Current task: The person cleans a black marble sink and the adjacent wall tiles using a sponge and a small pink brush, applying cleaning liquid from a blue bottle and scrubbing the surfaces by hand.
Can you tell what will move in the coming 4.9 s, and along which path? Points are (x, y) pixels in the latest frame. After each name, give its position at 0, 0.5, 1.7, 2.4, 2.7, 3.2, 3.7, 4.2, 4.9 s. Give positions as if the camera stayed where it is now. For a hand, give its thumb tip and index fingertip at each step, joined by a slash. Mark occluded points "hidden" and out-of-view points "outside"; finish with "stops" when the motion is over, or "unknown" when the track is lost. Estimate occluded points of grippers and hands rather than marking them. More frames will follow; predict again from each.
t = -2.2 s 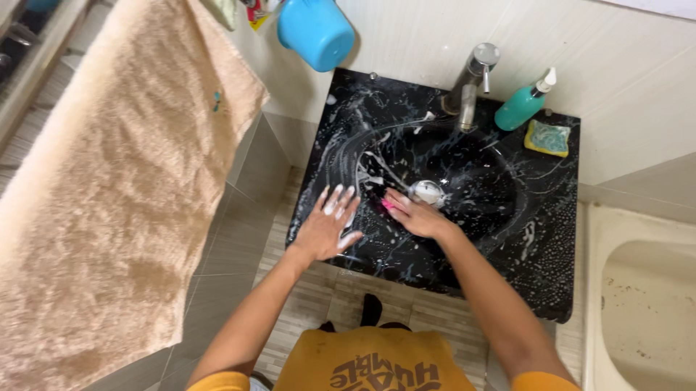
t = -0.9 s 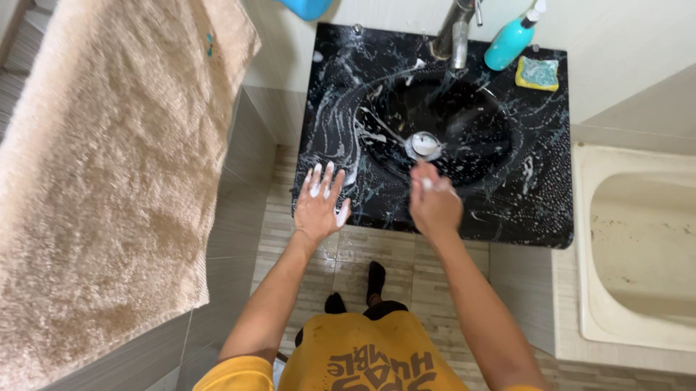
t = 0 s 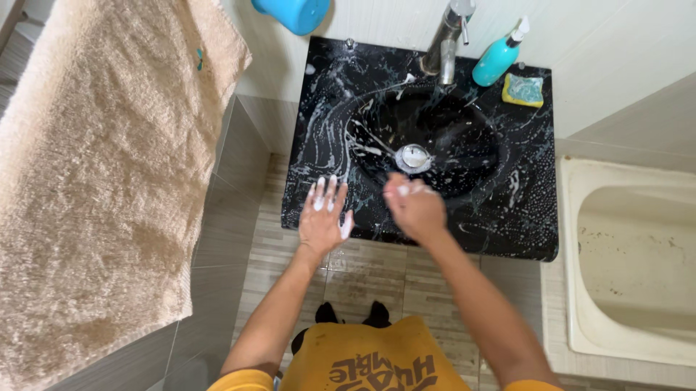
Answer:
small pink scrubbing brush: (390, 193) (385, 199) (409, 175) (387, 177) (417, 190) (396, 189) (405, 196) (399, 193) (391, 188)
left hand: (348, 209)/(341, 178) (355, 206)/(351, 179) (355, 205)/(353, 176) (355, 206)/(353, 176) (354, 205)/(352, 176) (355, 203)/(352, 174) (356, 201)/(349, 165) stops
right hand: (390, 191)/(398, 185) (376, 207)/(396, 193) (402, 179)/(407, 183) (382, 189)/(389, 169) (413, 203)/(418, 183) (397, 204)/(387, 170) (396, 202)/(398, 175) (396, 197)/(408, 173) (385, 190)/(401, 181)

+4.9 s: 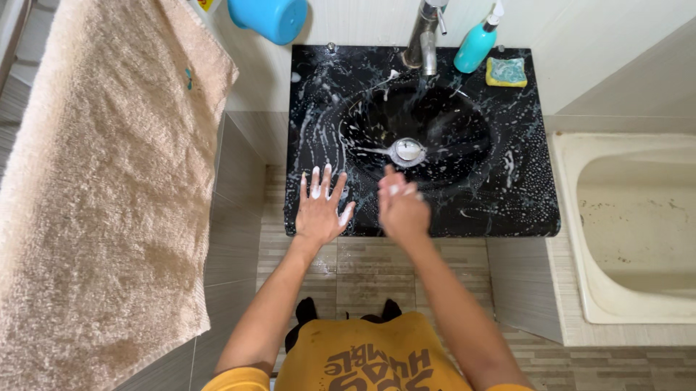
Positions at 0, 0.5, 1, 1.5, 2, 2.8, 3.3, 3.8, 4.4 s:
small pink scrubbing brush: (388, 186) (399, 183) (387, 180) (372, 179) (350, 171) (319, 187) (320, 157) (296, 124) (277, 140)
left hand: (354, 204)/(342, 172) (354, 205)/(344, 174) (353, 206)/(343, 175) (325, 205)/(318, 177) (318, 204)/(310, 177) (314, 202)/(303, 174) (314, 199)/(296, 171) (310, 197)/(293, 168) (305, 193)/(285, 166)
right hand: (383, 189)/(397, 178) (393, 185)/(409, 183) (382, 184)/(398, 182) (366, 183)/(373, 159) (345, 177)/(348, 153) (312, 192)/(312, 174) (314, 162)/(311, 134) (287, 128)/(284, 105) (269, 136)/(265, 117)

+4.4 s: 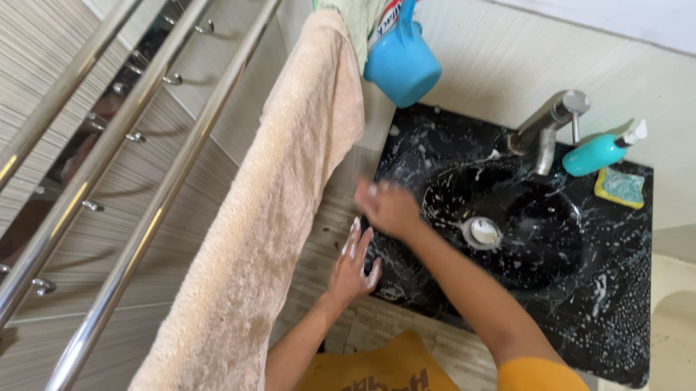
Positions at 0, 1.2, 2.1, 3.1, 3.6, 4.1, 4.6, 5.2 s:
small pink scrubbing brush: (368, 199) (389, 227) (401, 233) (375, 265) (377, 272) (379, 282) (385, 266) (416, 284)
left hand: (378, 259)/(368, 228) (354, 265)/(352, 247) (353, 263)/(352, 252) (351, 281)/(357, 260) (355, 286)/(352, 264) (364, 287)/(354, 265) (371, 283)/(352, 261) (385, 284)/(359, 256)
right hand: (361, 193)/(363, 173) (382, 229)/(379, 203) (401, 235)/(403, 219) (378, 275)/(365, 254) (381, 281)/(366, 260) (378, 294)/(366, 270) (384, 279)/(381, 254) (413, 296)/(411, 264)

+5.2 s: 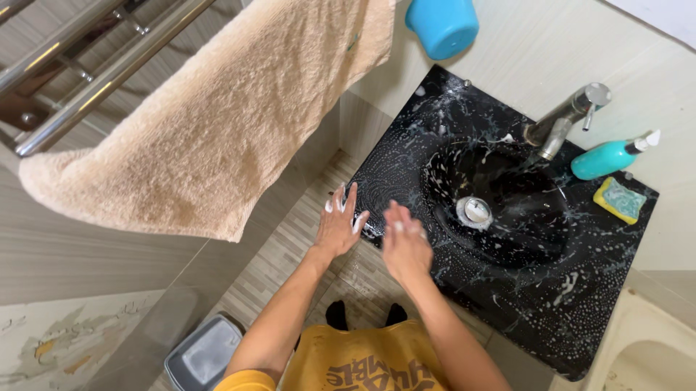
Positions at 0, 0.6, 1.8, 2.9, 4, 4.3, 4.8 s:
small pink scrubbing brush: (396, 219) (444, 237) (423, 222) (438, 163) (434, 170) (423, 135) (432, 141)
left hand: (367, 213)/(352, 181) (368, 213)/(353, 181) (427, 241)/(424, 198) (442, 174)/(451, 148) (438, 183)/(442, 161) (425, 146)/(437, 129) (420, 142)/(434, 128)
right hand: (390, 228)/(397, 201) (432, 241)/(444, 220) (447, 240)/(447, 222) (473, 246)/(481, 235) stops

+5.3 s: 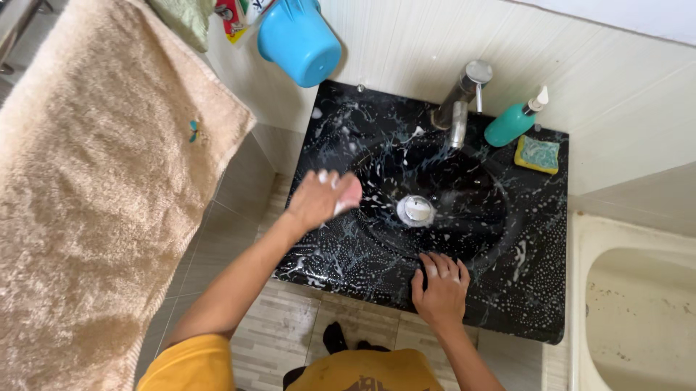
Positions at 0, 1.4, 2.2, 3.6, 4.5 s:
small pink scrubbing brush: (350, 191) (319, 270) (365, 294) (274, 279) (339, 281)
left hand: (356, 204)/(348, 175) (334, 274)/(323, 256) (378, 294)/(372, 269) (274, 275)/(251, 279) (305, 275)/(299, 271)
right hand: (419, 270)/(424, 255) (433, 283)/(436, 262) (452, 291)/(453, 269) stops

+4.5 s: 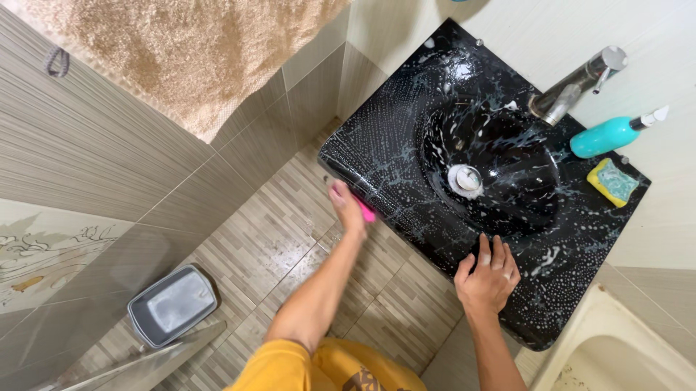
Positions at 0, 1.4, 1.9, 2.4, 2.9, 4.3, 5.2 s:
small pink scrubbing brush: (363, 209) (373, 222) (369, 217) (367, 213) (411, 251) (439, 279) (366, 199)
left hand: (340, 182)/(332, 184) (342, 200)/(364, 198) (338, 197)/(359, 195) (334, 195)/(361, 195) (382, 228)/(407, 232) (364, 156)/(376, 137) (355, 140)/(364, 114)
right hand: (472, 254)/(484, 235) (474, 258)/(486, 238) (476, 257)/(488, 238) (479, 257)/(491, 238) (482, 261)/(495, 241) (434, 275)/(447, 288) (376, 213)/(376, 213)

